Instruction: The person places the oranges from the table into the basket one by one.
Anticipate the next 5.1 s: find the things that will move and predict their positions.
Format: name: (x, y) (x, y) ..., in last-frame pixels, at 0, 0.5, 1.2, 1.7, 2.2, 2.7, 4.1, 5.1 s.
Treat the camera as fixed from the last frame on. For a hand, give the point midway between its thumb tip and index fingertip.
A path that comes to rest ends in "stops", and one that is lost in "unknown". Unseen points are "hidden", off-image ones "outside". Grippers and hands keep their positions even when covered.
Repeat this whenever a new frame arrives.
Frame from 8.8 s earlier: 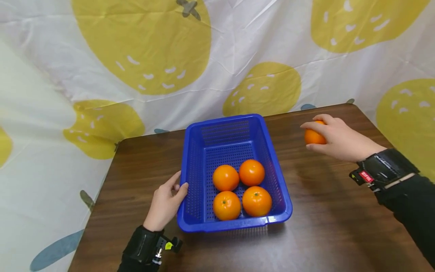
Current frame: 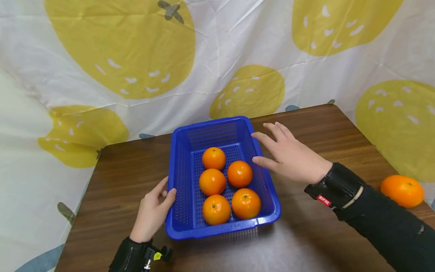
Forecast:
right hand: (248, 147) (265, 146) (292, 151) (307, 154) (324, 156) (343, 159) (362, 171) (365, 180)

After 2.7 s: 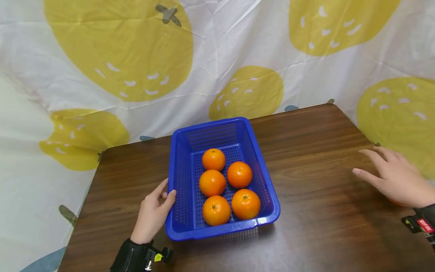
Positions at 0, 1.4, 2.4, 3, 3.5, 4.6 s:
orange: (402, 188) (402, 188) (394, 187) (392, 187) (371, 170) (296, 140)
right hand: (343, 158) (362, 170) (366, 179) (365, 178) (343, 164) (276, 140)

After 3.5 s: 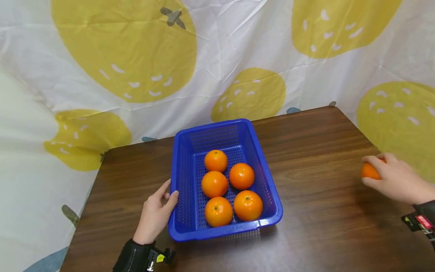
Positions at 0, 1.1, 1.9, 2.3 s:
orange: (374, 172) (299, 139) (269, 137) hidden
right hand: (346, 166) (278, 141) (253, 140) unknown

